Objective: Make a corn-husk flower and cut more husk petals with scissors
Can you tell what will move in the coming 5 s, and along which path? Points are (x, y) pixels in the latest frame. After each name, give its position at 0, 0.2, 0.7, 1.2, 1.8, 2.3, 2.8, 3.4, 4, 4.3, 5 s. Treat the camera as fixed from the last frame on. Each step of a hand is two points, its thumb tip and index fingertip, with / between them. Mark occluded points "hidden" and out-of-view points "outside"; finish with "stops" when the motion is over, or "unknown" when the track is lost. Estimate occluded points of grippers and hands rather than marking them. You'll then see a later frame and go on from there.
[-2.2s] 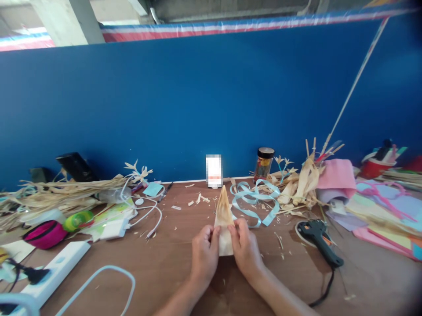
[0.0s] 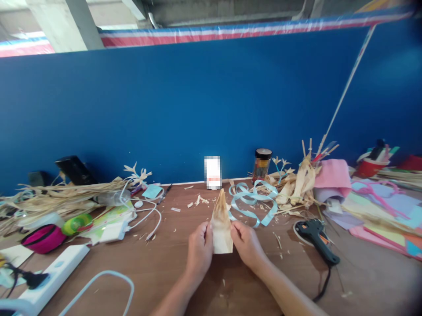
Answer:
pale corn husk piece: (222, 226) (225, 221) (204, 207) (203, 208) (195, 205) (196, 205) (198, 205) (207, 208) stops
black-handled scissors: hidden (221, 243) (221, 243) (217, 235) (231, 248) (226, 250) (211, 245) (209, 247) (210, 242) stops
left hand: (213, 225)/(216, 236) (203, 220)/(208, 223) (205, 219)/(203, 218) (199, 217)/(199, 217) (194, 214)/(192, 216) (196, 215)/(194, 215) (192, 212)/(191, 214) (202, 215)/(200, 215) (203, 218)/(203, 217) (204, 217)/(204, 218) (207, 218)/(205, 221)
right hand: (232, 227)/(232, 238) (235, 223)/(236, 233) (230, 223)/(227, 224) (227, 236)/(229, 232) (235, 239)/(236, 242) (227, 250)/(223, 231) (213, 248)/(211, 234) (211, 251)/(209, 244) (212, 248)/(211, 240) stops

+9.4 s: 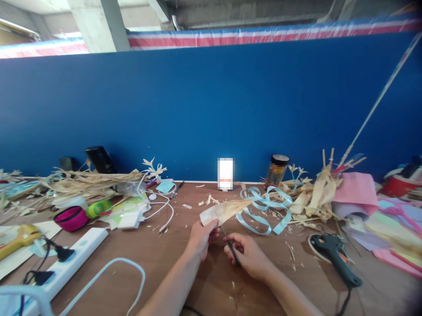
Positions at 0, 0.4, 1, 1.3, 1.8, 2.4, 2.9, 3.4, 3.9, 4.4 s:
pale corn husk piece: (220, 212) (220, 212) (219, 211) (218, 212) (220, 213) (219, 214) (219, 216) (219, 215) (220, 216) (215, 221)

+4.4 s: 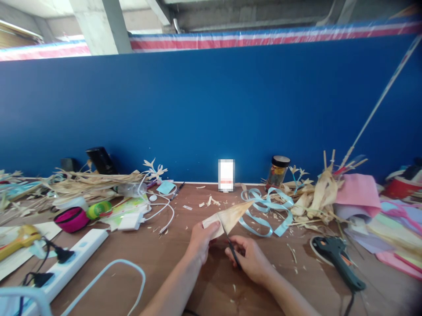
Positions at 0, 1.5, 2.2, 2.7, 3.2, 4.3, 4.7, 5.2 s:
pale corn husk piece: (216, 223) (214, 218) (214, 217) (215, 210) (221, 216) (226, 216) (239, 227) (236, 226)
black-handled scissors: (230, 244) (235, 241) (234, 251) (231, 249) (233, 253) (233, 247) (237, 251) (237, 251)
left hand: (220, 222)/(218, 222) (212, 217)/(210, 212) (217, 218)/(217, 218) (215, 215)/(213, 217) (217, 218)/(216, 217) (221, 221)/(220, 222) (232, 231)/(231, 234) (228, 227)/(228, 230)
right hand: (226, 250)/(225, 250) (241, 253)/(235, 234) (245, 266)/(233, 241) (242, 264)/(231, 243) (237, 268)/(229, 238) (238, 238)/(237, 241) (242, 228)/(240, 230) (243, 228)/(237, 228)

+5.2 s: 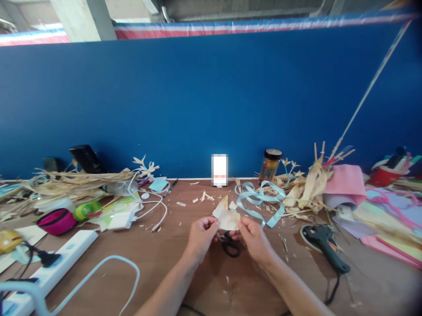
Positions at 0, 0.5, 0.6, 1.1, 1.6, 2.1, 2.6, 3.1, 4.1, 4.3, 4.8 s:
pale corn husk piece: (229, 220) (229, 221) (229, 220) (227, 224) (227, 230) (228, 226) (229, 224) (233, 239) (234, 233) (229, 227) (235, 225)
left hand: (220, 221)/(220, 224) (221, 222)/(221, 224) (220, 222)/(220, 224) (223, 223)/(224, 220) (224, 224)/(226, 231) (217, 217)/(222, 225) (221, 221)/(222, 226) (227, 228)/(227, 235) (234, 233)/(233, 234) (231, 228)/(230, 229) (230, 231)/(228, 223)
right hand: (236, 221)/(230, 221) (234, 223)/(236, 227) (234, 223)/(235, 228) (235, 225)/(235, 230) (233, 225)/(233, 230) (238, 221)/(235, 229) (238, 222)/(236, 220) (234, 226)/(233, 230) (241, 220)/(239, 230) (232, 227)/(230, 228) (238, 221)/(235, 222)

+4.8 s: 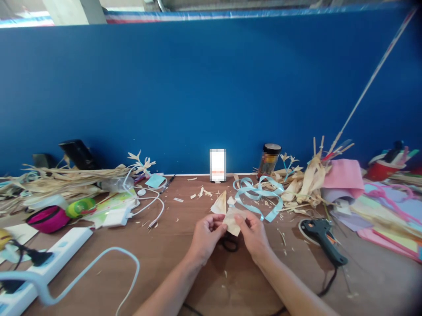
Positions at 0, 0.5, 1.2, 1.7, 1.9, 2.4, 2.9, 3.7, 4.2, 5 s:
pale corn husk piece: (233, 220) (232, 218) (232, 235) (232, 238) (234, 237) (227, 241) (229, 235) (230, 227) (223, 225) (205, 210)
left hand: (228, 226)/(226, 218) (223, 219)/(222, 213) (225, 225)/(229, 229) (224, 225)/(227, 227) (226, 225)/(228, 227) (222, 224)/(224, 228) (227, 225)/(227, 224) (221, 219)/(219, 217) (223, 221)/(224, 224) (211, 212)/(210, 216)
right hand: (237, 216)/(233, 217) (238, 217)/(237, 217) (232, 222)/(231, 225) (232, 223)/(232, 228) (233, 222)/(233, 226) (231, 225)/(231, 230) (234, 220)/(233, 226) (236, 217)/(233, 219) (232, 220)/(232, 224) (227, 239)/(229, 234)

